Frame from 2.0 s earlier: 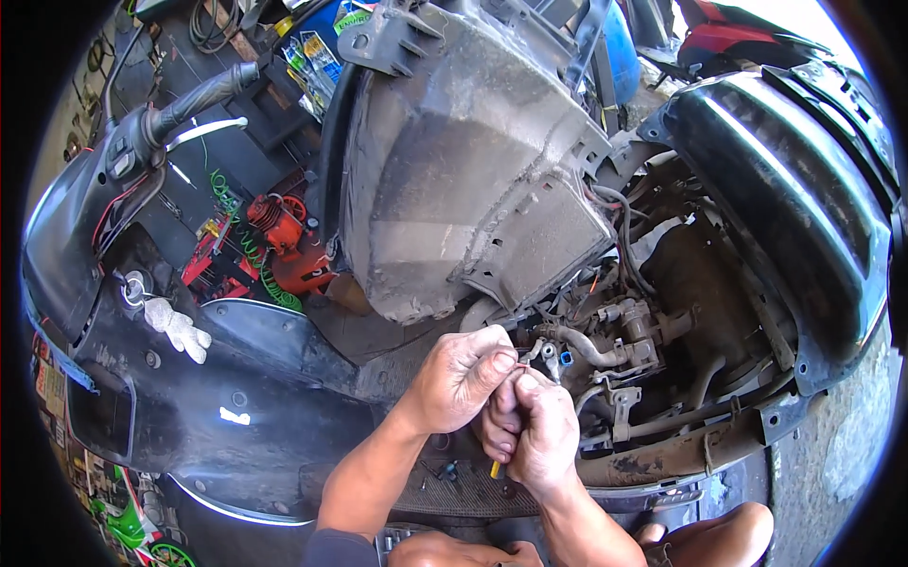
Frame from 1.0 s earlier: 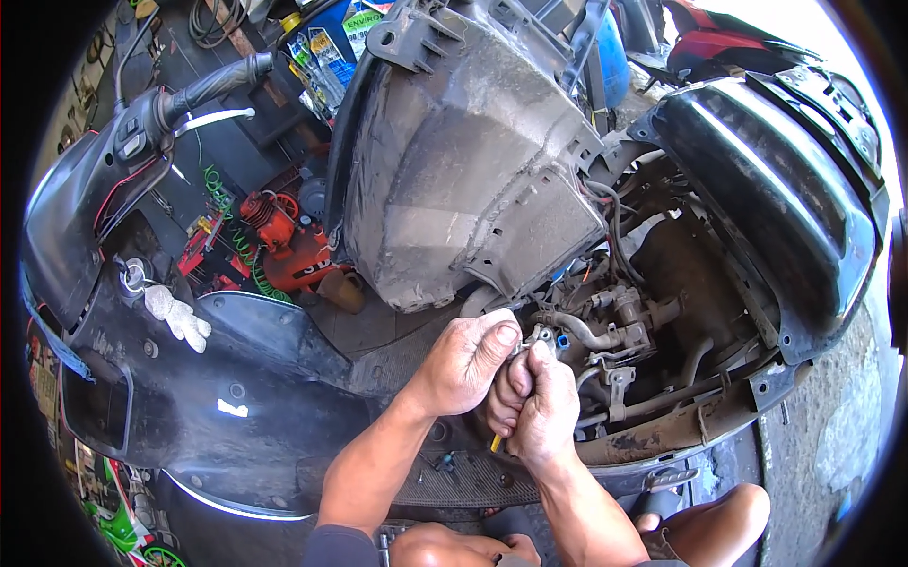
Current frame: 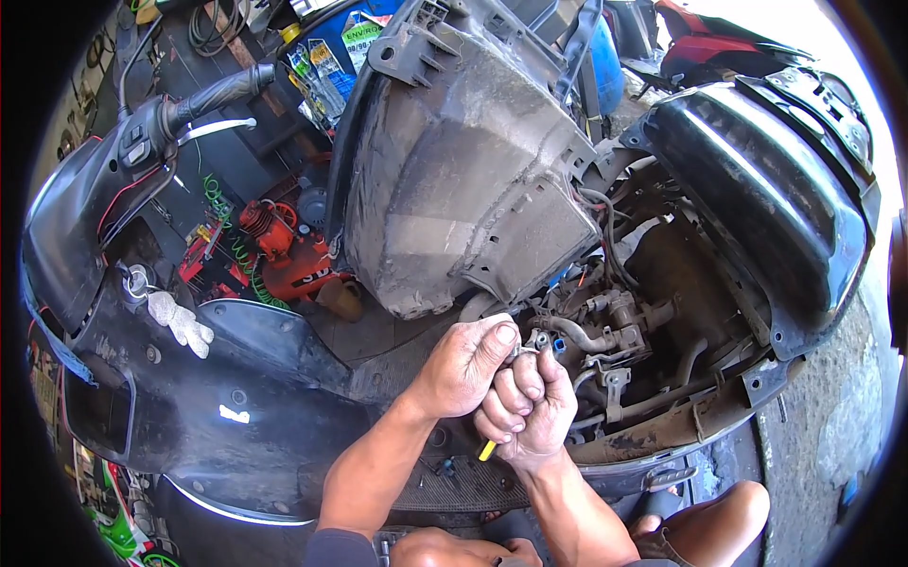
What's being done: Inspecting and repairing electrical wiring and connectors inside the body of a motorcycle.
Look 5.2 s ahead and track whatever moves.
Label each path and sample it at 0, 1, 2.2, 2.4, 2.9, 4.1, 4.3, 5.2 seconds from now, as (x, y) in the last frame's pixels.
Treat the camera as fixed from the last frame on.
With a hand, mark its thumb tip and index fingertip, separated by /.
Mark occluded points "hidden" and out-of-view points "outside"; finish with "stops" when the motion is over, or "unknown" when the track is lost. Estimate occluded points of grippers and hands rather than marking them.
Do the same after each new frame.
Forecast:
yellow-handled screwdriver: (488, 449) hidden hidden hidden hidden (392, 452) stops
roll of black electrical tape: hidden hidden hidden hidden hidden (441, 433) (452, 437) (578, 476)
wiring connector with red wires: (516, 350) (501, 343) (494, 343) (493, 344) hidden hidden hidden (476, 372)
short bent piece of wire: hidden hidden (604, 304) (601, 305) (560, 518) hidden hidden hidden
left hand: (509, 323)/(508, 356) (521, 319)/(531, 337) (511, 303)/(517, 333) (510, 304)/(514, 334) (517, 315)/(509, 332) (392, 488)/(386, 475) (392, 482)/(395, 477) (540, 503)/(540, 487)
right hand: (552, 344)/(537, 395) (542, 347)/(551, 331) (560, 305)/(554, 319) (562, 309)/(557, 316) (556, 542)/(576, 532) (451, 434)/(445, 424) (455, 433)/(453, 426) (561, 512)/(579, 481)

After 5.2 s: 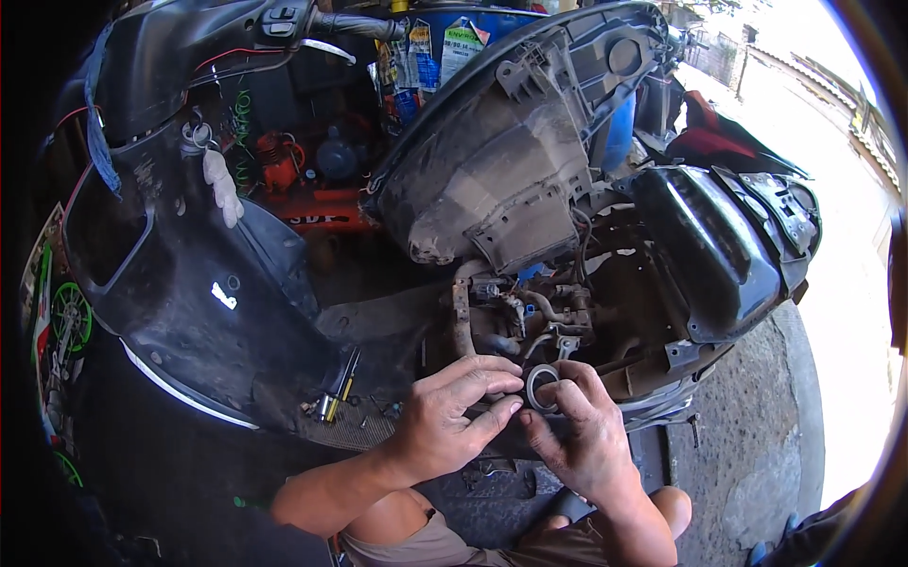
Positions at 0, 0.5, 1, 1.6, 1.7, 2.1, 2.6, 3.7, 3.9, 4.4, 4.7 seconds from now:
roll of black electrical tape: (542, 387) (534, 387) (528, 297) (528, 290) (530, 291) (528, 293) stops
left hand: (511, 404)/(516, 384) (515, 388)/(506, 376) (505, 291)/(502, 284) (506, 285)/(503, 277) (507, 285)/(504, 277) (507, 287)/(504, 278) (491, 289)/(488, 284) (500, 296)/(501, 285) (501, 295)/(503, 283) (498, 302)/(493, 286) (498, 309)/(491, 291)
right hand: (524, 419)/(542, 391) (526, 412)/(536, 386) (525, 315)/(539, 305) (525, 304)/(539, 298) (526, 305)/(539, 298) (526, 306)/(538, 302) (524, 309)/(535, 302) (520, 307)/(533, 297) (521, 308)/(533, 297) (517, 313)/(527, 302) (518, 315)/(529, 304)

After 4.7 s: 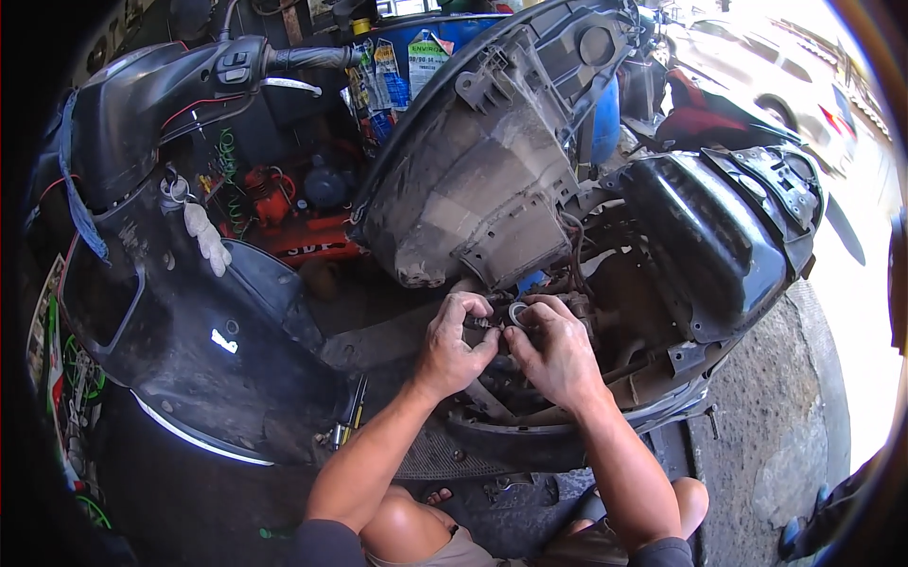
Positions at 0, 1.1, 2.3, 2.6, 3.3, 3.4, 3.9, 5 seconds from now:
roll of black electrical tape: (518, 313) (516, 314) (516, 313) (518, 316) hidden hidden hidden (434, 454)
left hand: (493, 328)/(483, 311) (492, 324)/(491, 311) (494, 326)/(493, 311) (500, 328)/(496, 316) (494, 321)/(495, 312) (493, 321)/(494, 312) (486, 317)/(481, 312) (473, 315)/(470, 312)
right hand: (513, 333)/(524, 319) (511, 333)/(521, 318) (512, 333)/(519, 319) (516, 338)/(522, 319) (510, 334)/(509, 313) (508, 333)/(512, 318) (554, 515)/(553, 501) (492, 336)/(497, 328)

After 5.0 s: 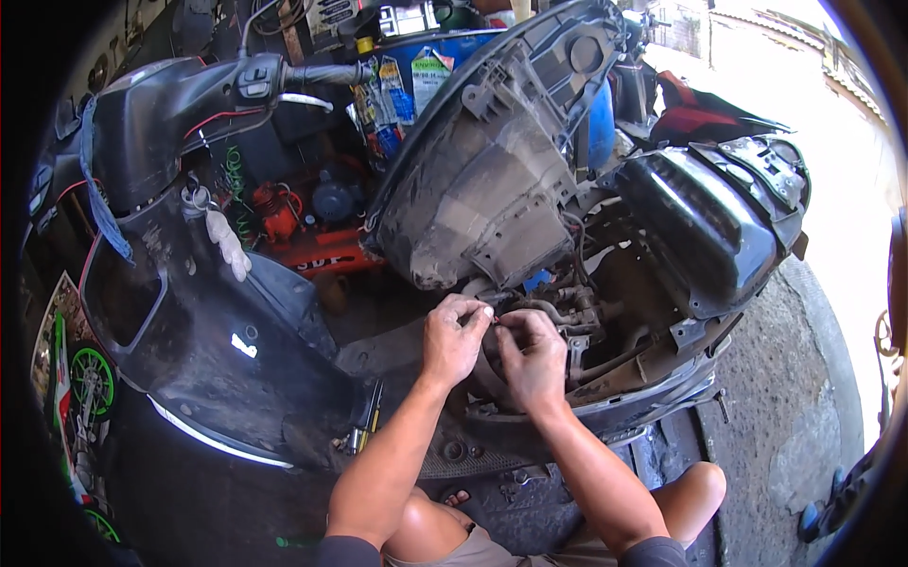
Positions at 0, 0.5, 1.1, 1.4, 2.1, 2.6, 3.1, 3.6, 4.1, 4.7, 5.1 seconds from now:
wiring connector with red wires: (492, 318) hidden hidden hidden (512, 314) (522, 321) (492, 323) stops
left hand: (488, 310)/(485, 308) (462, 314)/(470, 303) (479, 313)/(478, 304) (488, 315)/(485, 303) (512, 323)/(507, 308) (524, 332)/(521, 302) (442, 320)/(444, 313) (453, 342)/(452, 330) (461, 332)/(460, 322) (367, 383)/(365, 372) (363, 418)/(362, 412)
right hand: (507, 327)/(512, 319) (480, 315)/(486, 302) (501, 308)/(503, 296) (503, 300)/(512, 291) (533, 323)/(543, 314) (558, 358)/(551, 347) (545, 498)/(541, 491) (548, 503)/(548, 502) (557, 508)/(561, 500) (584, 512)/(579, 497) (566, 511)/(563, 496)

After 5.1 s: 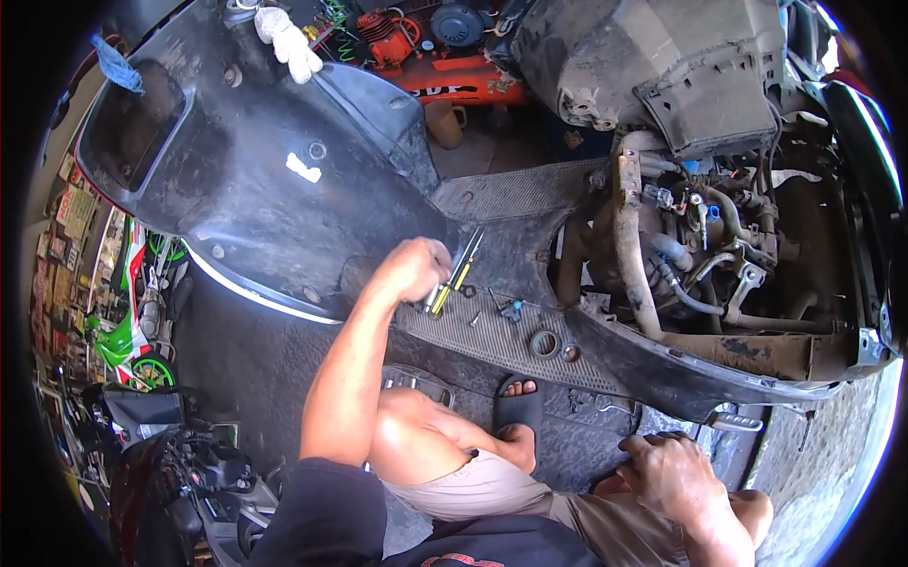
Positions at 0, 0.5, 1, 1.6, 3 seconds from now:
small fuel injector with teal socket: (511, 308) (511, 308) (512, 301) (551, 244) (624, 239)
left hand: (445, 274)/(446, 266) (470, 312)/(469, 287) (504, 312)/(505, 290) (541, 226)/(544, 223) (597, 220)/(602, 231)

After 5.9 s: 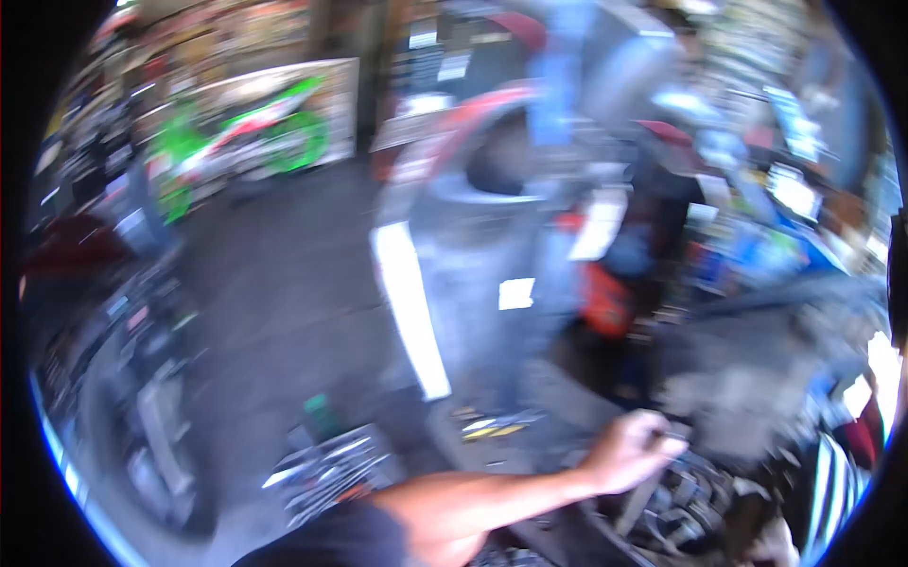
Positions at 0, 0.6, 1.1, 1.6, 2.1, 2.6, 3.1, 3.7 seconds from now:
small fuel injector with teal socket: (675, 432) (635, 441) (603, 433) hidden hidden hidden hidden hidden
left hand: (683, 442)/(670, 441) (637, 427)/(631, 430) (616, 409)/(617, 411) (628, 468)/(651, 440) (635, 529)/(643, 527) (634, 548)/(647, 550) outside outside
right hand: outside/(744, 558) outside outside outside outside outside unknown

